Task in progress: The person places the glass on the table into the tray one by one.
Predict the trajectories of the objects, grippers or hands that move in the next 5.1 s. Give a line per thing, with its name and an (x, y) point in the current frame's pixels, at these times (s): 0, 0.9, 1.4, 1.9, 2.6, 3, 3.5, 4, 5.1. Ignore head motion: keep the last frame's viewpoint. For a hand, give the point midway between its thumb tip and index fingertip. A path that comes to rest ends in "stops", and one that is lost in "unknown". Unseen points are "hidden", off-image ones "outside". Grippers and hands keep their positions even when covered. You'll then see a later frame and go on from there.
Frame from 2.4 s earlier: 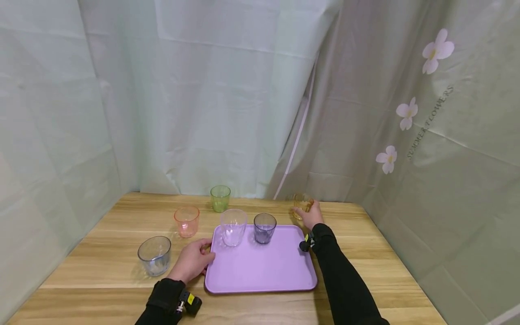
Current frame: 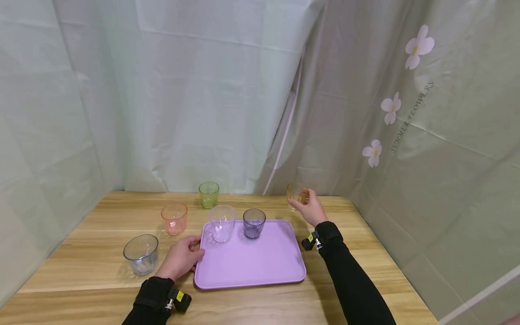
yellow glass: (297, 197) (295, 201) (295, 203) (294, 205) (291, 210) (287, 213) (283, 220) (281, 222) (281, 223)
right hand: (288, 196) (285, 201) (284, 203) (284, 205) (281, 210) (277, 215) (274, 220) stops

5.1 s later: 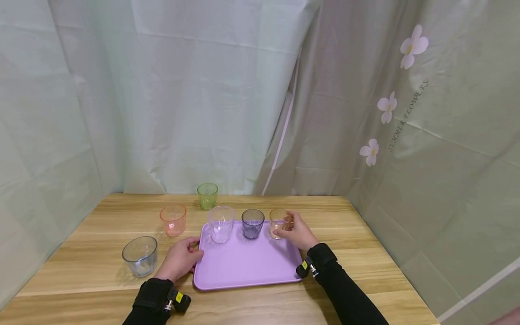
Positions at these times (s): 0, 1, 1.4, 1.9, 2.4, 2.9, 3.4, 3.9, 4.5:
left hand: (192, 247) (191, 248) (191, 248) (191, 248) (190, 240) (188, 232) (166, 220) (126, 220) (120, 231)
right hand: (272, 223) (286, 223) (291, 232) (291, 248) stops

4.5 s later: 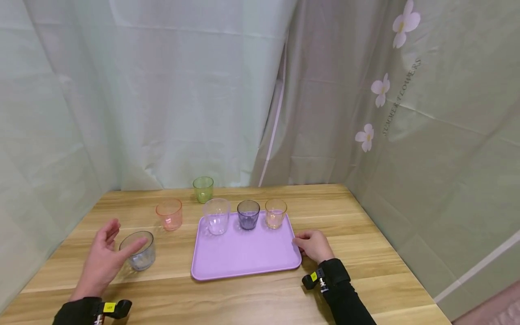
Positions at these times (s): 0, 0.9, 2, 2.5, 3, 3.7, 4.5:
wide blue-gray glass: (140, 252) (139, 251) (141, 240) (153, 232) (160, 231) (178, 230) (195, 226)
left hand: (116, 228) (133, 236) (140, 235) (153, 227) (161, 227) (178, 225) (196, 224)

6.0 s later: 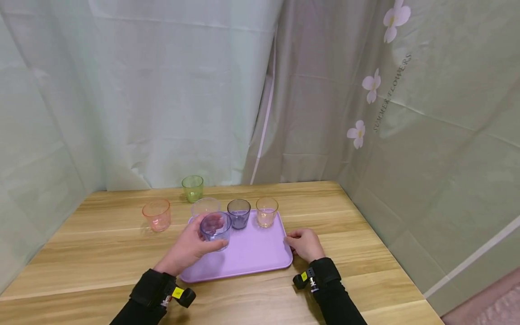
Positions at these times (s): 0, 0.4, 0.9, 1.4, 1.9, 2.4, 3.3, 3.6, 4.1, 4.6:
wide blue-gray glass: (216, 231) (224, 233) (237, 235) (245, 236) (250, 236) (255, 234) (267, 238) (271, 238) stops
left hand: (214, 229) (222, 233) (233, 235) (242, 236) (248, 237) (252, 234) (264, 238) (268, 238) (268, 237) (263, 232)

